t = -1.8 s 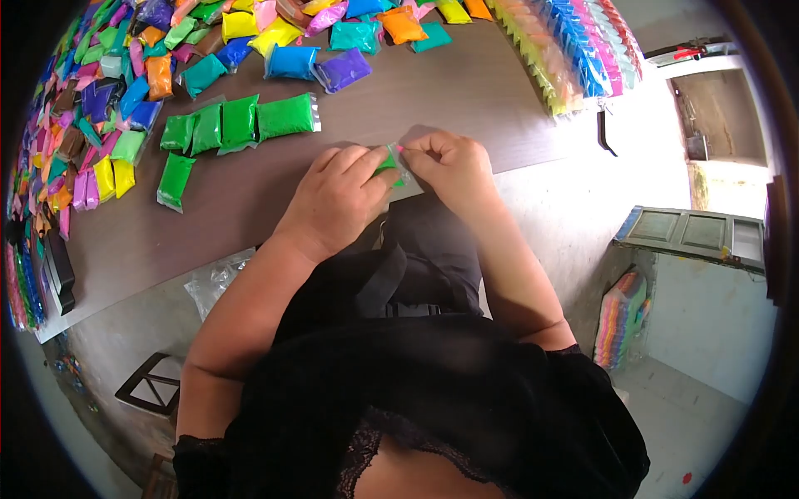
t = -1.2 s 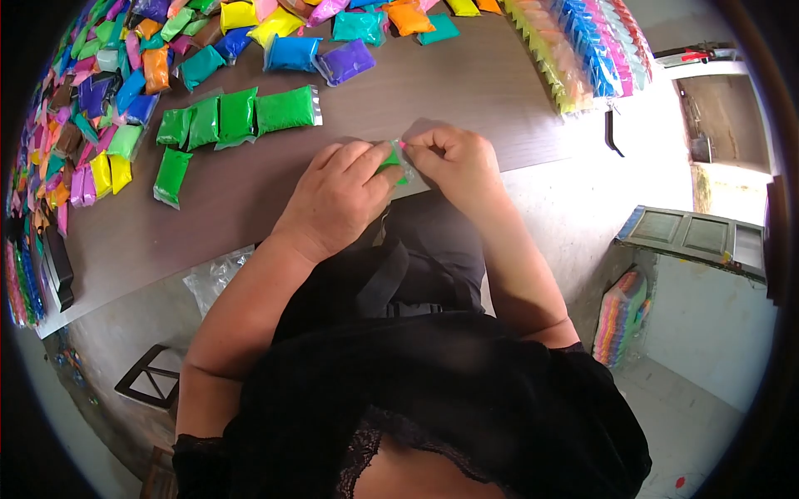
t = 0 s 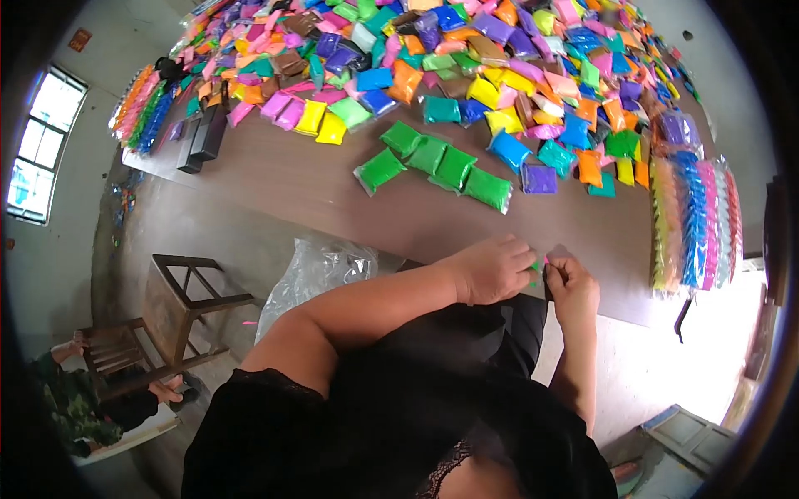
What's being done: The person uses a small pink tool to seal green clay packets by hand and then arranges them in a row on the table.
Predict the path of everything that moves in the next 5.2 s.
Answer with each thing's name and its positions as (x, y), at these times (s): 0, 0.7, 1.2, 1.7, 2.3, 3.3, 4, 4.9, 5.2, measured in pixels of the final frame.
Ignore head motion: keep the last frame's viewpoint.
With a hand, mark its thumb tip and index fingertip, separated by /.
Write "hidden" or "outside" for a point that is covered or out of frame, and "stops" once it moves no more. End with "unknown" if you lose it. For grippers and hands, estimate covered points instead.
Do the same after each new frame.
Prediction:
green clay packet: (532, 272) (543, 265) (581, 273) (536, 265) stops
small pink tool: (547, 262) (564, 254) (560, 255) (550, 260) stops
left hand: (519, 286)/(529, 275) (526, 293)/(543, 280) (544, 369)/(573, 359) (525, 281)/(540, 266) stops
right hand: (553, 266)/(555, 265) (568, 261)/(570, 257) (563, 266)/(566, 262) (556, 269)/(558, 265) stops

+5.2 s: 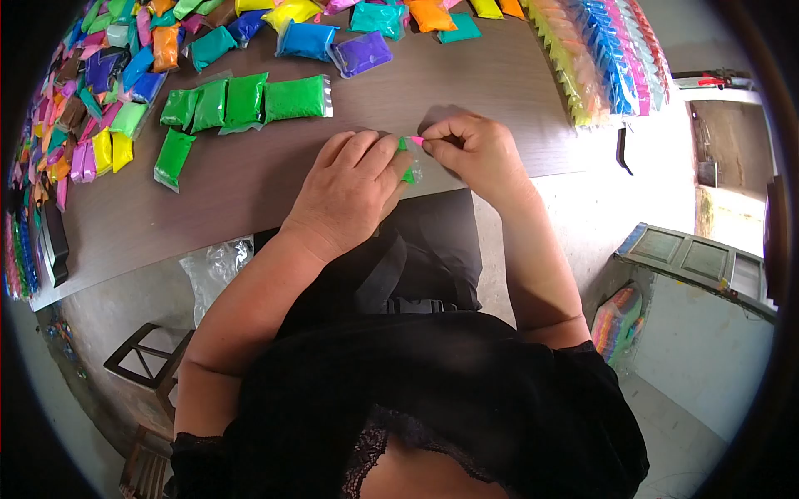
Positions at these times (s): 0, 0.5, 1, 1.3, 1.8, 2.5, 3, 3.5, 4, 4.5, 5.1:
small pink tool: (418, 141) (414, 142) (415, 144) (415, 145) (410, 141) (408, 139) (410, 139) (411, 142) (407, 137) (433, 130) (441, 124)
right hand: (431, 147)/(431, 140) (432, 141)/(429, 132) (432, 146)/(431, 138) (429, 148)/(431, 142) (421, 147)/(423, 144) (418, 145)/(423, 143) (417, 142)/(426, 145) (422, 146)/(423, 144) (415, 143)/(422, 142) (433, 139)/(442, 137) (438, 134)/(439, 133)

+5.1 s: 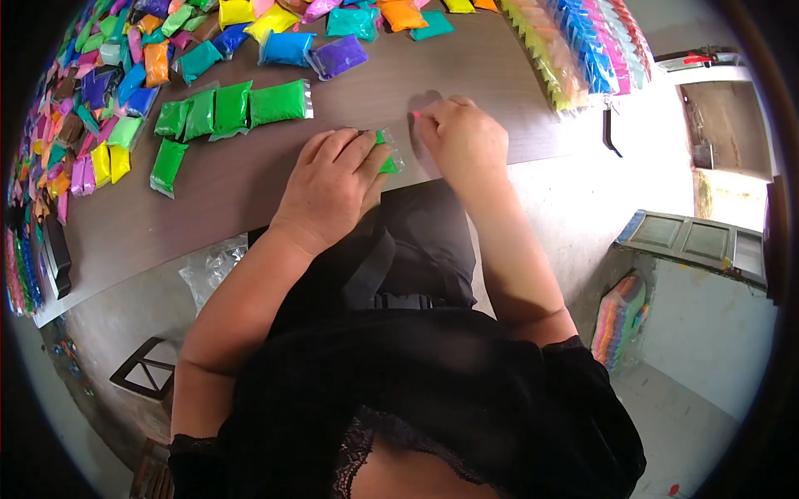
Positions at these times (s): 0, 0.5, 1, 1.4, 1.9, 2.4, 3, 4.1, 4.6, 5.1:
green clay packet: (383, 155) (366, 164) (322, 136) (372, 134) (315, 160) (244, 167) (253, 134) (244, 140) (145, 217) (137, 231)
small pink tool: (417, 116) (442, 84) (449, 153) (434, 102) (359, 95) (281, 111) (298, 103) (291, 113) (300, 89) (301, 90)
left hand: (378, 177)/(384, 150) (358, 189)/(369, 166) (291, 135)/(319, 117) (347, 130)/(382, 119) (325, 150)/(337, 134) (247, 157)/(243, 141) (248, 152)/(205, 115) (221, 112)/(235, 85) (139, 219)/(114, 214) (149, 228)/(140, 224)
right hand: (415, 126)/(416, 125) (449, 90)/(444, 85) (424, 189)/(421, 176) (397, 121)/(402, 126) (335, 112)/(337, 128) (273, 149)/(270, 149) (290, 141)/(292, 140) (279, 143)/(279, 150) (276, 115)/(277, 128) (279, 115)/(275, 127)

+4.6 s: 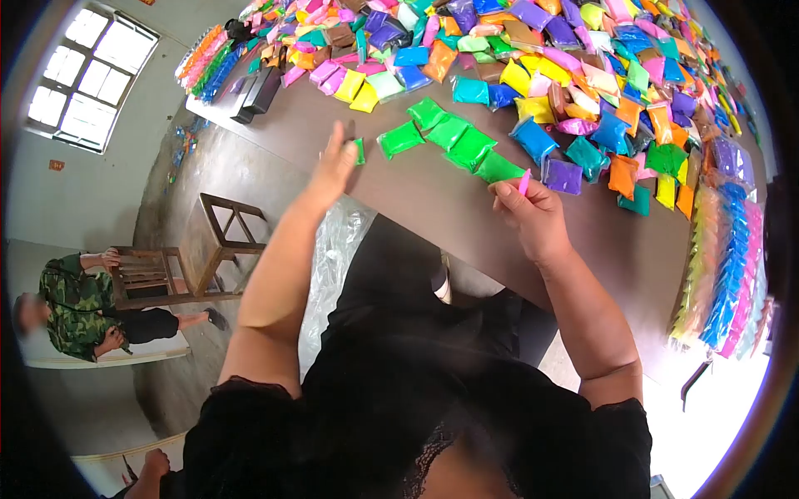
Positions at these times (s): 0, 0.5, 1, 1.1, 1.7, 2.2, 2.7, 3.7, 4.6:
green clay packet: (356, 152) (344, 155) (383, 164) (417, 186) (446, 203) (446, 202) (446, 203) (452, 197) (443, 225)
small pink tool: (524, 183) (524, 184) (523, 184) (520, 182) (475, 192) (464, 198) (461, 199) (466, 216) (487, 178)
left hand: (352, 150)/(335, 126) (354, 162)/(348, 152) (384, 155)/(396, 144) (421, 178)/(430, 167) (447, 231)/(458, 213) (447, 226)/(459, 209) (443, 226)/(456, 211) (447, 231)/(459, 221) (438, 233)/(440, 213)
right hand: (498, 187)/(493, 194) (500, 188)/(491, 191) (499, 187)/(491, 190) (501, 187)/(492, 190) (487, 204)/(486, 196) (479, 203)/(483, 200) (484, 200)/(485, 195) (483, 213)/(480, 208) (494, 190)/(496, 183)

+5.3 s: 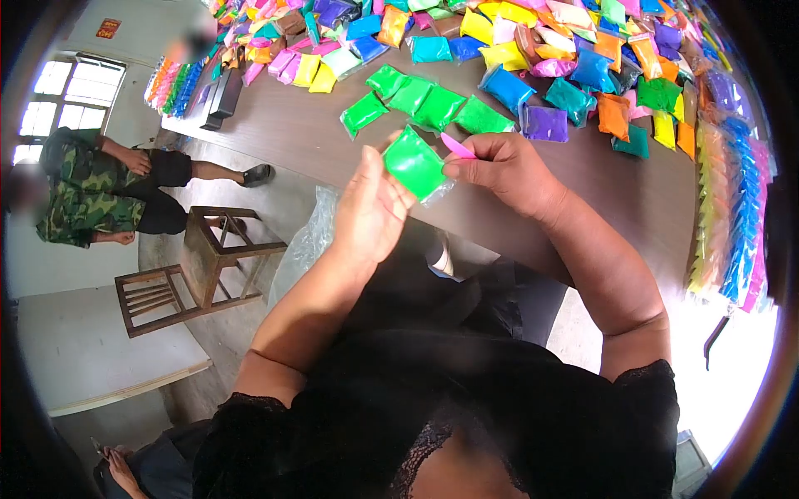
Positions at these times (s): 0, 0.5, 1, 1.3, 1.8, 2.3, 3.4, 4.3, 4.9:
green clay packet: (416, 166) (431, 183) (449, 173) (442, 193) (456, 194) (429, 173) (483, 199) (507, 202) (501, 201)
small pink tool: (457, 147) (454, 152) (475, 143) (461, 165) (499, 171) (527, 159) (573, 208) (518, 205) (518, 206)
left hand: (390, 153)/(409, 134) (452, 197)/(454, 185) (435, 190)/(437, 197) (431, 215)/(407, 213) (433, 205)/(426, 208) (427, 222)/(431, 174) (457, 223)/(476, 214) (470, 216)/(498, 212) (466, 223)/(490, 214)
right hand: (446, 171)/(448, 171) (454, 186)/(446, 160) (464, 173)/(461, 161) (453, 189)/(453, 177) (483, 192)/(487, 184) (523, 174)/(523, 167) (573, 221)/(578, 218) (533, 216)/(536, 214) (529, 218)/(534, 221)

